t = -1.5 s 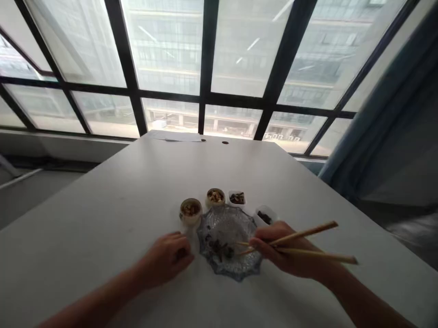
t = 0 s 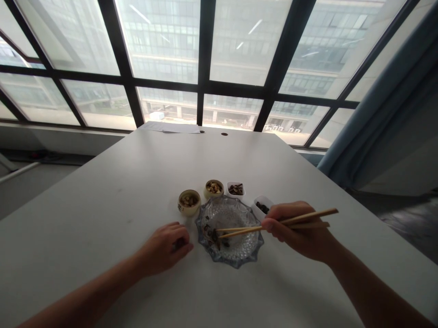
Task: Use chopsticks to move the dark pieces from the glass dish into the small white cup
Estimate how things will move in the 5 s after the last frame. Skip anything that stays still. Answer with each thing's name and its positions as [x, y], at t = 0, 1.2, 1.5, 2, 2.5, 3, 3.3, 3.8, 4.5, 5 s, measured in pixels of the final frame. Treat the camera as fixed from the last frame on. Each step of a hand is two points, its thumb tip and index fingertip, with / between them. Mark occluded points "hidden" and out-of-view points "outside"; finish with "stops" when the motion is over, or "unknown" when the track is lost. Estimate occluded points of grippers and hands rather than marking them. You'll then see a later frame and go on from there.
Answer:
pair of wooden chopsticks: [275, 225] [271, 199] [297, 196] [293, 198] [261, 226] [269, 212] [289, 192] [268, 212] [264, 218] [263, 225]
dark striped seed: hidden [213, 205] [228, 183] hidden hidden hidden hidden hidden hidden hidden
dark striped seed: hidden hidden hidden hidden hidden [213, 227] [232, 190] hidden hidden hidden
right hand: [259, 221]/[269, 236] [280, 185]/[274, 198] [294, 187]/[289, 197] [288, 192]/[281, 200] [253, 209]/[254, 230] [270, 195]/[263, 209] [293, 177]/[283, 188] [265, 201]/[257, 213] [255, 210]/[257, 227] [251, 221]/[255, 237]

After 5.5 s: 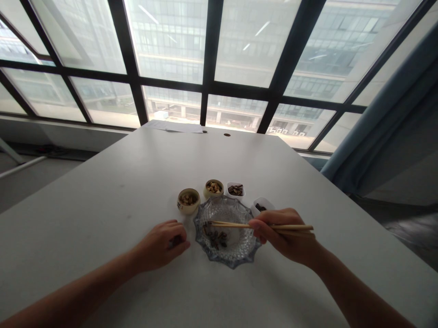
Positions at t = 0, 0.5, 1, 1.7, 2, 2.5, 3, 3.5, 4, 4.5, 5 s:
pair of wooden chopsticks: [261, 227] [265, 208] [343, 203] [269, 227] [263, 230] [265, 227] [257, 226] [256, 229] [275, 205] [335, 204] [270, 221]
small dark oval piece: [209, 223] [209, 217] [267, 208] hidden hidden hidden hidden hidden hidden hidden hidden
small dark oval piece: hidden hidden hidden hidden hidden hidden [205, 223] [204, 221] [215, 217] [273, 211] hidden
right hand: [251, 221]/[257, 240] [269, 193]/[262, 208] [327, 185]/[319, 201] [258, 220]/[262, 239] [252, 226]/[255, 240] [255, 220]/[259, 239] [250, 221]/[252, 237] [247, 229]/[242, 235] [289, 187]/[274, 203] [319, 192]/[321, 212] [262, 212]/[264, 229]

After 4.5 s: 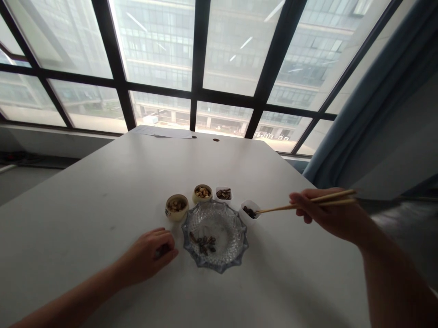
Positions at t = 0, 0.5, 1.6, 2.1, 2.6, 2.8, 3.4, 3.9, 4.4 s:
pair of wooden chopsticks: [307, 204] [251, 223] [264, 238] [266, 237] [258, 239] [248, 245] [248, 246] [249, 245] [254, 238]
right hand: [293, 194]/[297, 211] [243, 215]/[246, 231] [244, 231]/[261, 252] [247, 235]/[264, 254] [237, 233]/[247, 251] [231, 242]/[242, 257] [230, 241]/[240, 260] [231, 239]/[242, 259] [237, 234]/[238, 244]

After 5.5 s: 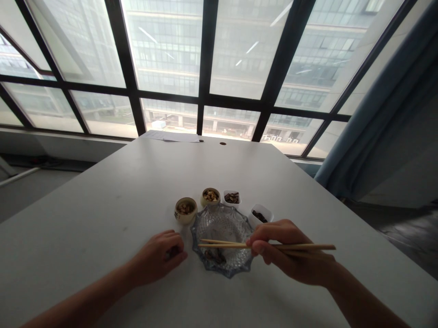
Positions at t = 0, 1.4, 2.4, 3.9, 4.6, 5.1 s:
pair of wooden chopsticks: [266, 246] [287, 246] [296, 229] [281, 206] [281, 237] [301, 221]
small dark oval piece: hidden [229, 247] [229, 247] [229, 247] [226, 247] [245, 228]
right hand: [252, 244]/[255, 258] [263, 233]/[277, 262] [281, 212]/[282, 235] [270, 198]/[270, 207] [260, 233]/[273, 254] unknown

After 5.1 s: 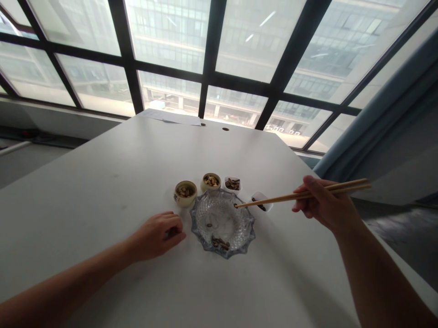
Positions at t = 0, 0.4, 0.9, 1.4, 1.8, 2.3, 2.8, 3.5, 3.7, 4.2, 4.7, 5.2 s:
pair of wooden chopsticks: [311, 210] [327, 199] [320, 196] [276, 222] [265, 230] [257, 225] [254, 225] [329, 188] [353, 192] [315, 216] [288, 228] [283, 217]
small dark oval piece: [248, 214] [263, 202] hidden hidden hidden hidden hidden hidden hidden hidden hidden hidden
small dark oval piece: [209, 225] [209, 225] [209, 225] [209, 225] [209, 224] [202, 218] [203, 217] [243, 186] [259, 192] hidden hidden hidden

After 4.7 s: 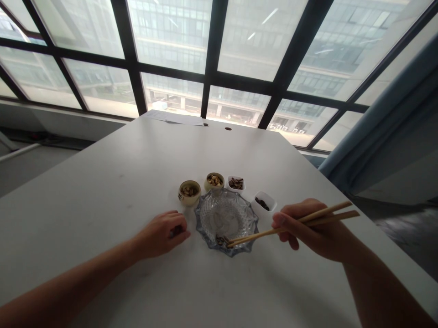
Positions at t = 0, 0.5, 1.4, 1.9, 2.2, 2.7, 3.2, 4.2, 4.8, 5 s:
pair of wooden chopsticks: [293, 226] [288, 215] [306, 193] [304, 202] [294, 222] [289, 226] [289, 222] [318, 202] [319, 213] [295, 214]
dark striped seed: hidden [232, 244] [239, 185] hidden hidden hidden hidden hidden hidden hidden
small dark seed: hidden hidden hidden hidden hidden hidden [231, 236] [242, 199] [226, 213] [226, 213]
right hand: [271, 215]/[281, 240] [275, 198]/[275, 217] [293, 177]/[284, 189] [289, 189]/[281, 203] [274, 214]/[286, 238] [268, 222]/[280, 243] [270, 215]/[282, 237] [302, 184]/[293, 199] [293, 199]/[293, 221] [275, 205]/[280, 225]

